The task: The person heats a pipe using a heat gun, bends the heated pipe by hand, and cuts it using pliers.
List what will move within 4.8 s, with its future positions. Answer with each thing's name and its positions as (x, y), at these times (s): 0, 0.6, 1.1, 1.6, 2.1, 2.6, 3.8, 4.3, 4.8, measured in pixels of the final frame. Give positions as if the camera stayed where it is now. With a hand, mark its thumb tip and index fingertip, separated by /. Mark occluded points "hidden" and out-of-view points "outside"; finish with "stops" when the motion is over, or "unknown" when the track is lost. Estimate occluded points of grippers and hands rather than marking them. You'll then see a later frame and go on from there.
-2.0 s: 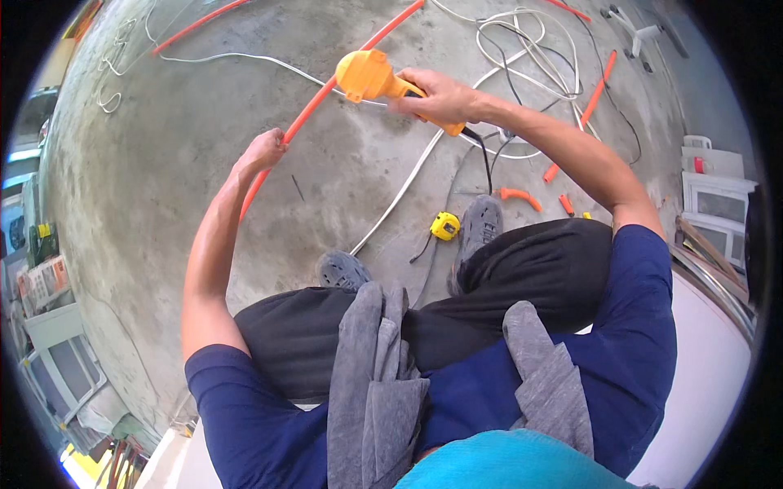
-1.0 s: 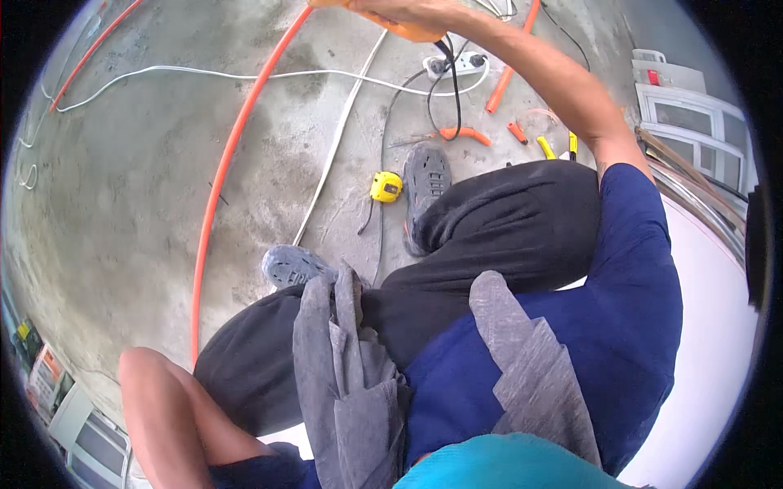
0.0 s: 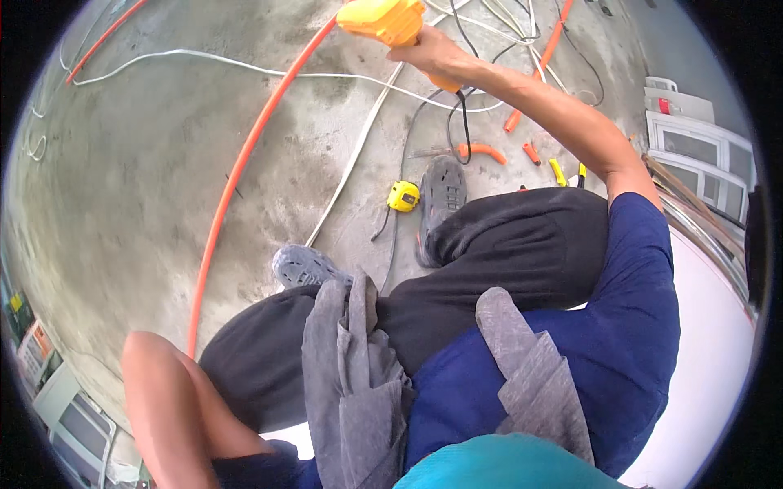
yellow heat gun: (389, 22) (394, 11) (353, 52) (396, 5) (361, 41) (377, 26) (358, 32) (390, 4) outside
long orange pipe: (251, 142) (251, 142) (251, 142) (251, 142) (255, 139) (241, 122) (229, 118) (234, 107) (236, 111)
left hand: (34, 254)/(36, 241) (31, 252)/(33, 240) (31, 266)/(33, 254) (87, 102)/(89, 90) (249, 166)/(233, 159) (229, 155)/(224, 156) (232, 129)/(230, 134) (233, 128)/(228, 139) (235, 131)/(232, 142)
right hand: (388, 54)/(393, 43) (388, 34)/(396, 29) (365, 78)/(366, 64) (387, 22)/(390, 12) (366, 67)/(368, 53) (375, 51)/(375, 36) (354, 59)/(353, 43) (380, 27)/(381, 16) (412, 1)/(417, 5)

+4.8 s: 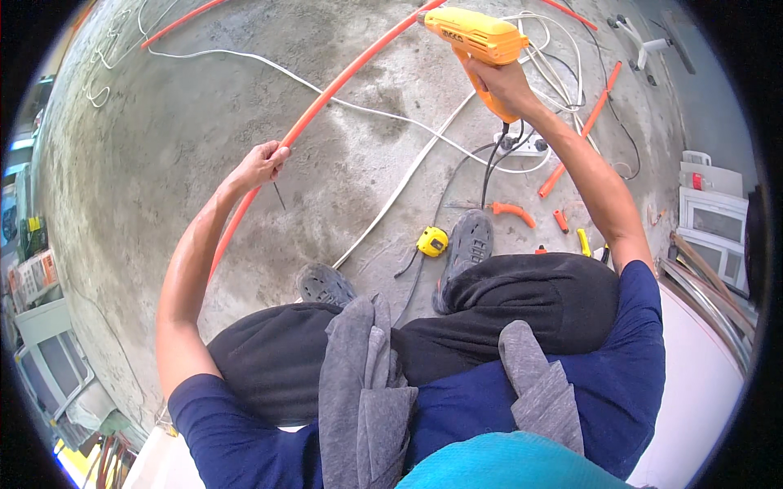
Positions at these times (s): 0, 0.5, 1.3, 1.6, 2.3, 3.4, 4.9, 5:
yellow heat gun: (478, 39) (435, 73) (452, 63) (471, 46) (439, 70) (471, 41) (423, 81) (432, 75)
right hand: (468, 59)/(473, 63) (429, 99)/(430, 85) (441, 89)/(443, 76) (460, 67)/(465, 67) (433, 96)/(435, 85) (460, 61)/(466, 66) (419, 106)/(419, 88) (426, 101)/(428, 87)

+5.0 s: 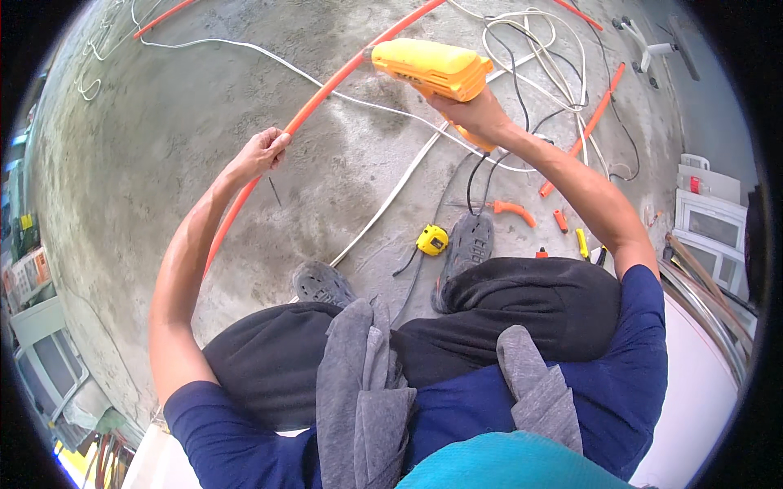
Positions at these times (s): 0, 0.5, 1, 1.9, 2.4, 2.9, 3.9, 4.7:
yellow heat gun: (438, 70) (481, 42) (474, 45) (414, 86) (457, 61) (485, 39) (447, 63) (443, 68)
right hand: (431, 96)/(432, 81) (469, 65)/(472, 59) (467, 67)/(472, 68) (414, 116)/(411, 95) (449, 86)/(451, 73) (473, 60)/(477, 62) (439, 89)/(441, 78) (433, 96)/(436, 81)

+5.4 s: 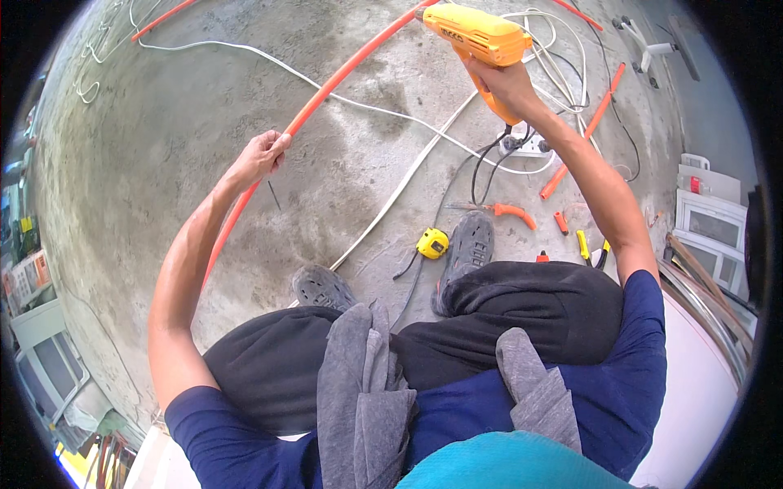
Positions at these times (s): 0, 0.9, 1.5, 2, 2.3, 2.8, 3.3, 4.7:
yellow heat gun: (481, 38) (455, 58) (420, 81) (451, 63) (473, 48) (490, 28) (456, 54) (471, 45)
right hand: (469, 58)/(474, 62) (446, 82)/(449, 80) (417, 108)/(416, 91) (441, 91)/(444, 77) (459, 72)/(462, 67) (475, 50)/(480, 53) (447, 81)/(450, 77) (461, 72)/(464, 63)

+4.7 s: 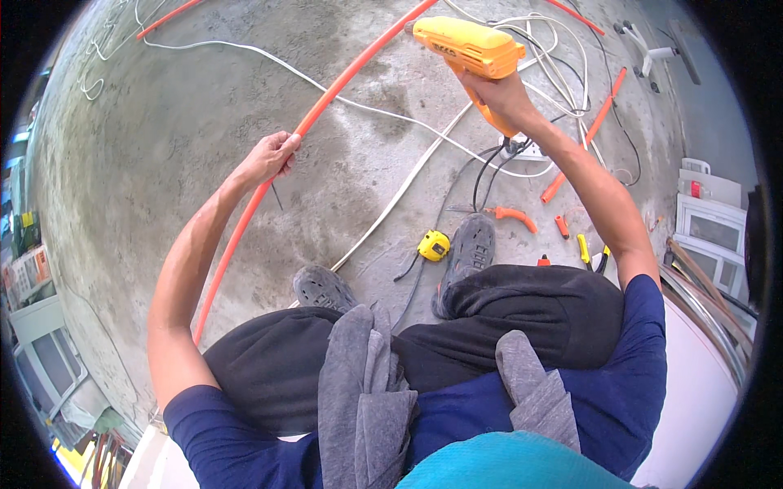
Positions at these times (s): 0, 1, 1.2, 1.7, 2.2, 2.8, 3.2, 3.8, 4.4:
yellow heat gun: (472, 49) (466, 51) (449, 65) (420, 88) (455, 65) (490, 36) (485, 43) (443, 72) (449, 73)
right hand: (462, 75)/(466, 67) (457, 75)/(460, 72) (441, 92)/(444, 84) (418, 113)/(416, 93) (447, 91)/(450, 76) (479, 57)/(485, 63) (473, 65)/(479, 69) (436, 98)/(437, 86) (441, 101)/(443, 82)

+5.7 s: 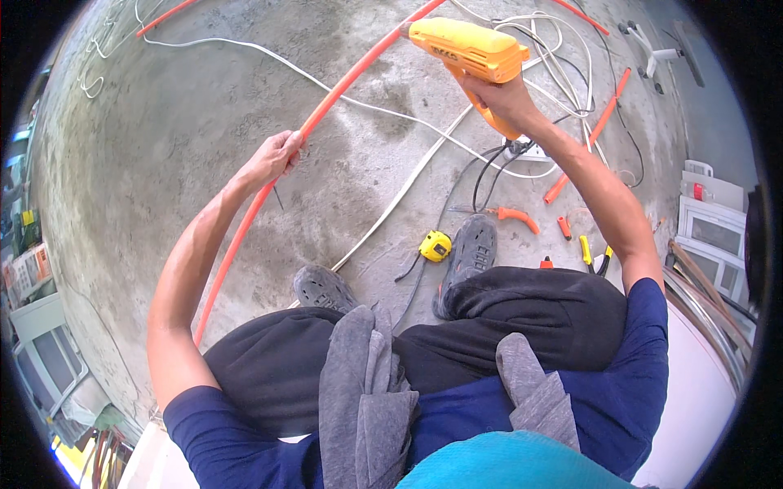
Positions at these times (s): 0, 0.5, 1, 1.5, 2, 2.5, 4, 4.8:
yellow heat gun: (472, 51) (443, 74) (459, 65) (491, 39) (501, 27) (470, 56) (492, 38) (475, 57)
right hand: (465, 76)/(467, 72) (436, 102)/(435, 85) (450, 93)/(453, 76) (478, 63)/(482, 63) (488, 50)/(494, 56) (463, 82)/(466, 77) (482, 62)/(487, 63) (467, 83)/(469, 76)

